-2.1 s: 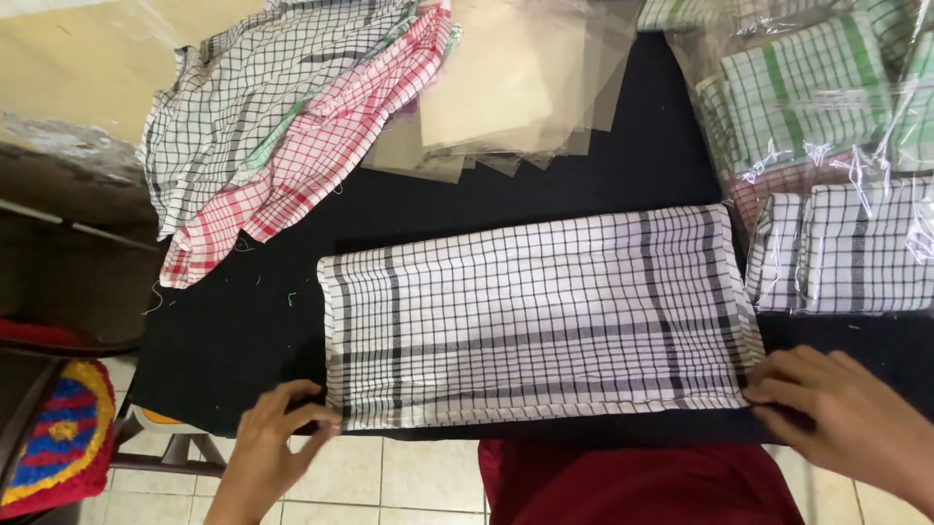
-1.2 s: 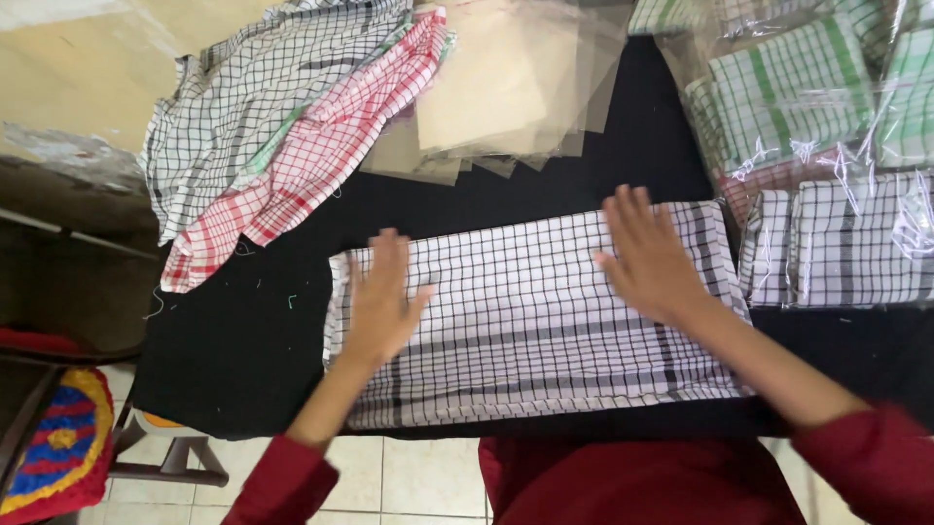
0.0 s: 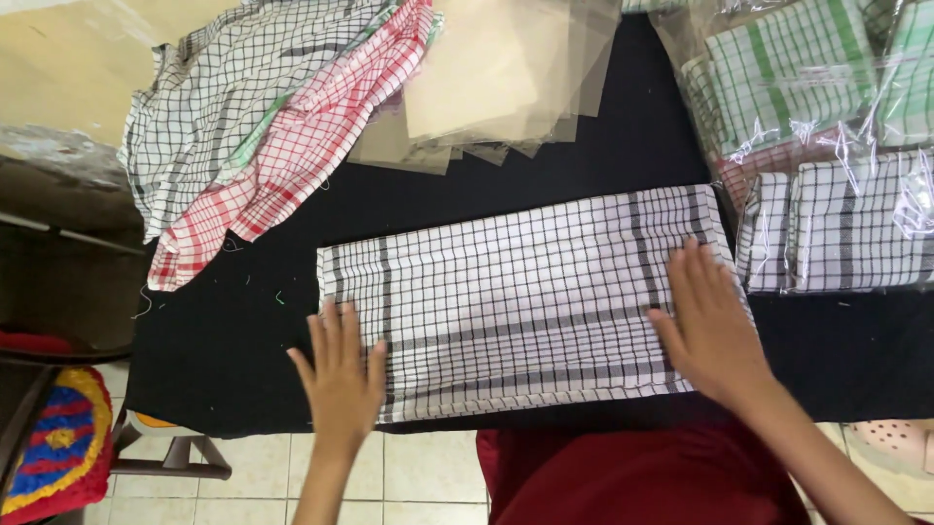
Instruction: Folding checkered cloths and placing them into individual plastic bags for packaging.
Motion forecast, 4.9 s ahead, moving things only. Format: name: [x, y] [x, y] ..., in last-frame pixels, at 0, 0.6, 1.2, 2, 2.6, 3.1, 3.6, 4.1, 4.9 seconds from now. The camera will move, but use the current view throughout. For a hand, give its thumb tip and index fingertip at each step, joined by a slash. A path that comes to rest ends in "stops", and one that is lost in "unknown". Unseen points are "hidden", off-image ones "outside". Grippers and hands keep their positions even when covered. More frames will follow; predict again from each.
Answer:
black-and-white checkered cloth: [533, 309] [539, 316] [520, 288] [502, 294] [502, 300] stops
left hand: [381, 345]/[345, 303] [337, 273]/[341, 240] [307, 227]/[318, 228] [292, 341]/[304, 331] [295, 352]/[304, 342] [303, 367]/[311, 356] [519, 301]/[503, 244] [451, 323]/[418, 268] [310, 325]/[290, 309]
right hand: [649, 308]/[676, 251] [710, 224]/[650, 174] [676, 165]/[675, 168] [703, 287]/[690, 273] [708, 315]/[688, 304] [715, 339]/[691, 325] [540, 300]/[527, 256] [568, 302]/[581, 245] [672, 266]/[682, 227]

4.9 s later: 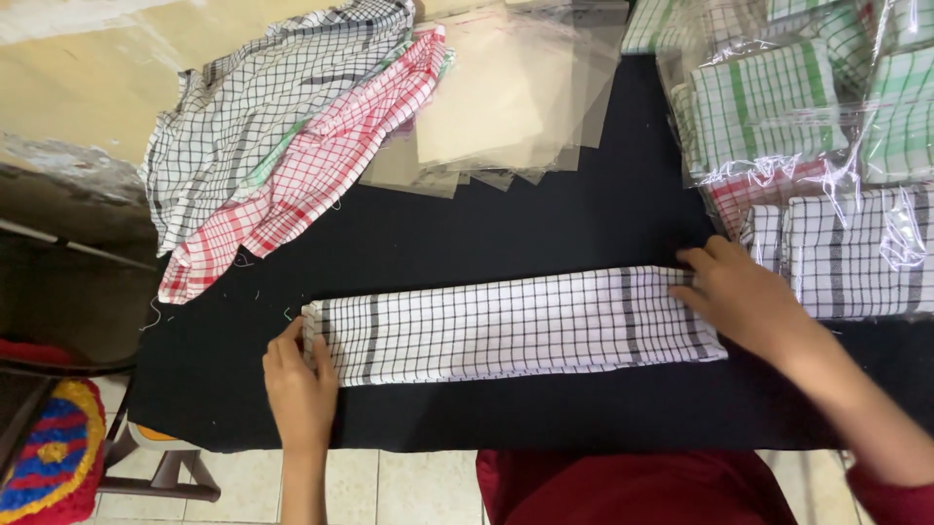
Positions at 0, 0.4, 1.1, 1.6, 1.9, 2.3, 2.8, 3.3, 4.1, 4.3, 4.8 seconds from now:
black-and-white checkered cloth: [511, 327] [509, 327] [483, 277] [500, 255] [512, 237] [521, 225] [521, 227] [527, 220] [515, 237] [505, 241] [521, 194]
left hand: [318, 341]/[299, 325] [329, 333]/[312, 338] [377, 386]/[333, 378] [376, 389]/[334, 379] [403, 344]/[357, 331] [392, 342]/[393, 316] [477, 343]/[430, 299] [482, 338]/[427, 299] [432, 300]/[441, 308] [425, 304]/[435, 323] [465, 233]/[459, 236]
right hand: [672, 292]/[680, 254] [692, 330]/[698, 274] [560, 123]/[561, 47] [399, 326]/[387, 292] [437, 272]/[413, 273] [447, 303]/[433, 243] [420, 304]/[394, 271] [465, 367]/[447, 299] [490, 398]/[449, 313] [480, 371]/[450, 324] [529, 218]/[501, 232]

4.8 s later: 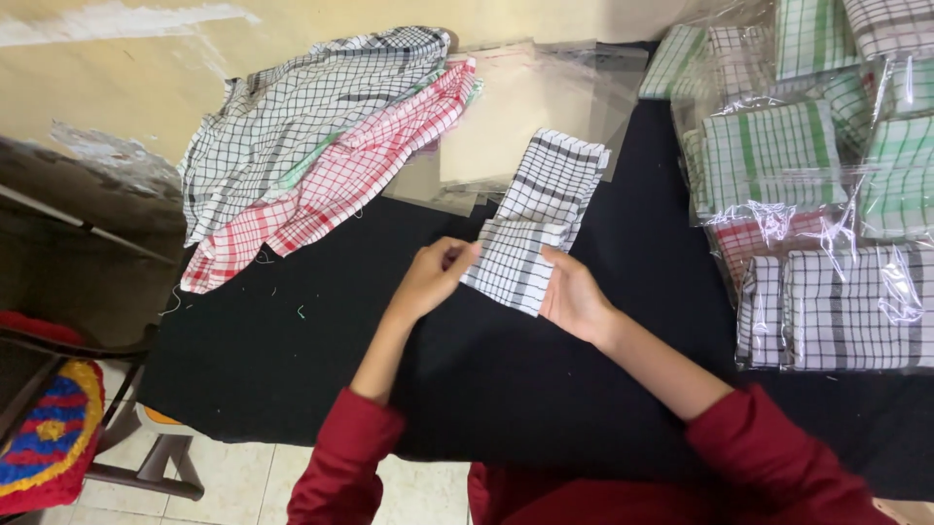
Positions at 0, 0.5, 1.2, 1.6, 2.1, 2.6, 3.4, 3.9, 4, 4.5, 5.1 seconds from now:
black-and-white checkered cloth: [536, 219] [542, 220] [532, 223] [533, 225] [531, 225] [533, 224] [532, 223] [529, 225] [530, 228] [537, 267] [544, 243]
left hand: [480, 250]/[474, 253] [490, 239]/[479, 230] [489, 260]/[479, 251] [485, 246]/[480, 258] [487, 246]/[477, 231] [491, 248]/[495, 222] [523, 271]/[517, 231] [493, 233]/[481, 226] [497, 234]/[484, 223] [501, 270]/[487, 265] [514, 254]/[493, 236]
right hand: [542, 242]/[513, 252] [523, 261]/[523, 249] [540, 263]/[556, 246] [543, 269]/[551, 246] [545, 271]/[565, 242] [555, 267]/[578, 233] [518, 298]/[529, 242] [529, 287]/[529, 236] [564, 263]/[546, 221] [559, 322]/[542, 274] [558, 234]/[564, 229]

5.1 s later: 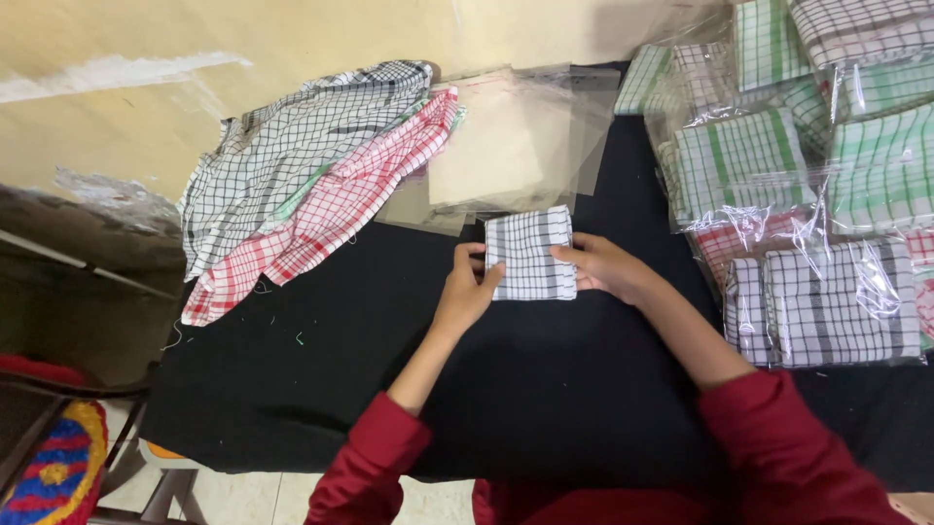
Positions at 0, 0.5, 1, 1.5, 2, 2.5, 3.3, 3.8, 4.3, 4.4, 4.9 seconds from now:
clear plastic bag: hidden hidden hidden hidden hidden [503, 148] [602, 200] [591, 232] [577, 238] [587, 222] [555, 293]
left hand: [503, 268]/[482, 252] [529, 258]/[520, 227] [531, 267]/[515, 231] [517, 234]/[503, 215] [513, 167]/[493, 156] [501, 162]/[498, 164] [612, 242]/[590, 234] [544, 211]/[558, 209] [522, 218]/[511, 204] [517, 212]/[475, 184] [503, 238]/[528, 239]
right hand: [543, 246]/[549, 241] [532, 265]/[531, 222] [536, 269]/[541, 227] [529, 279]/[541, 229] [541, 255]/[555, 205] [555, 243]/[562, 211] [637, 185]/[632, 181] [619, 209]/[613, 205] [624, 219]/[622, 210] [624, 206]/[625, 192] [591, 163]/[577, 178]

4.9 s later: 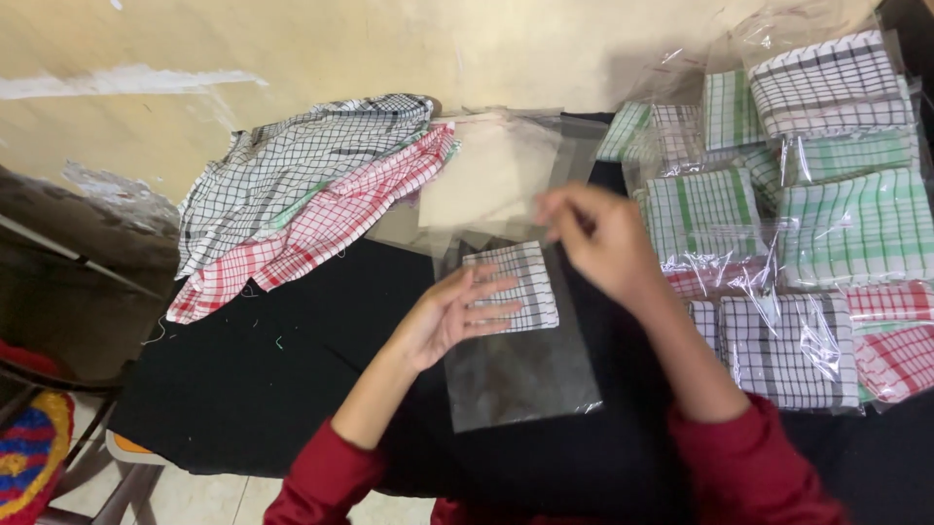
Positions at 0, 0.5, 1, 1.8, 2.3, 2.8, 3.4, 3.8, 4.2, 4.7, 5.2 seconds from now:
black-and-white checkered cloth: [512, 289] [509, 290] [518, 217] [507, 246] [533, 238] [534, 261] [534, 270] [532, 276] [529, 267] [499, 231] [516, 259]
clear plastic bag: [517, 321] [485, 373] [512, 359] [531, 339] [517, 329] [518, 323] [523, 305] [526, 290] [526, 263] [499, 237] [516, 249]
left hand: [474, 267]/[500, 269] [469, 337]/[485, 334] [501, 331]/[515, 322] [512, 319]/[519, 312] [491, 298]/[507, 288] [500, 303]/[517, 293] [515, 289]/[521, 254] [519, 266]/[525, 225] [511, 230]/[522, 187] [436, 186]/[451, 164] [490, 225]/[511, 186]
right hand: [554, 207]/[541, 218] [505, 279]/[505, 247] [526, 216]/[524, 184] [523, 238]/[526, 214] [548, 237]/[557, 206] [537, 255]/[536, 228] [544, 248]/[538, 233] [538, 252]/[546, 235] [541, 242]/[554, 227] [556, 274]/[564, 267] [563, 249]/[554, 193]

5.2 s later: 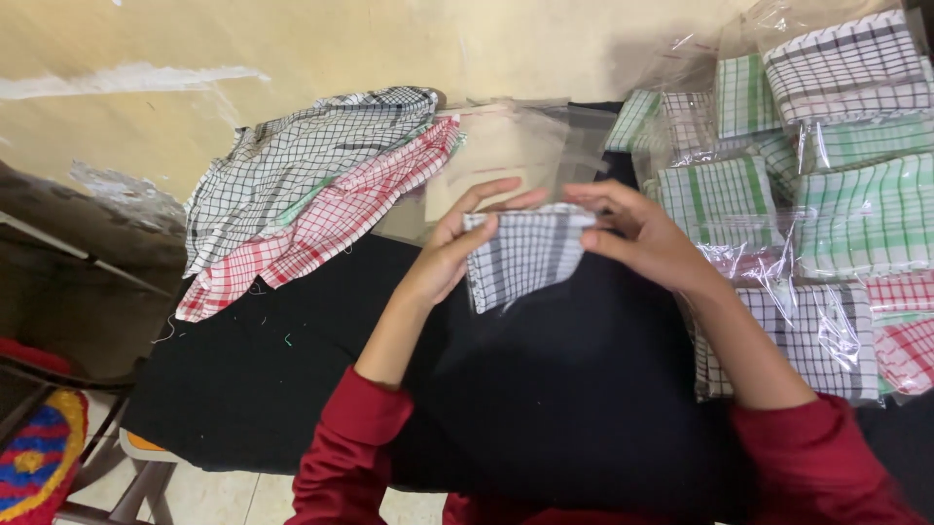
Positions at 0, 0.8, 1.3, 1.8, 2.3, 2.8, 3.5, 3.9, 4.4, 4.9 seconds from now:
black-and-white checkered cloth: [525, 255] [556, 215] [611, 280] [887, 127] [860, 148] [863, 143] [853, 141] stops
clear plastic bag: [525, 245] [561, 185] [613, 251] [888, 120] [861, 145] [863, 140] [852, 135] stops
black-and-white checkered cloth: [286, 165] [286, 165] [286, 165] [286, 165] [286, 165] [286, 165] [290, 167] [386, 209] [474, 261] [514, 358]
left hand: [498, 221]/[519, 180] [513, 168]/[520, 172] [547, 235]/[558, 202] [538, 273]/[546, 249] [514, 281]/[516, 253] [300, 196]/[291, 177] [312, 181]/[299, 146] [518, 255]/[513, 252] [446, 344]/[453, 322] [434, 269]/[424, 239]
right hand: [573, 244]/[563, 186] [617, 172]/[610, 178] [656, 247]/[658, 235] outside [810, 124]/[871, 84] [817, 131]/[862, 105] [661, 139]/[651, 109] [535, 235]/[499, 204] [580, 296]/[577, 279] [593, 257]/[583, 219]

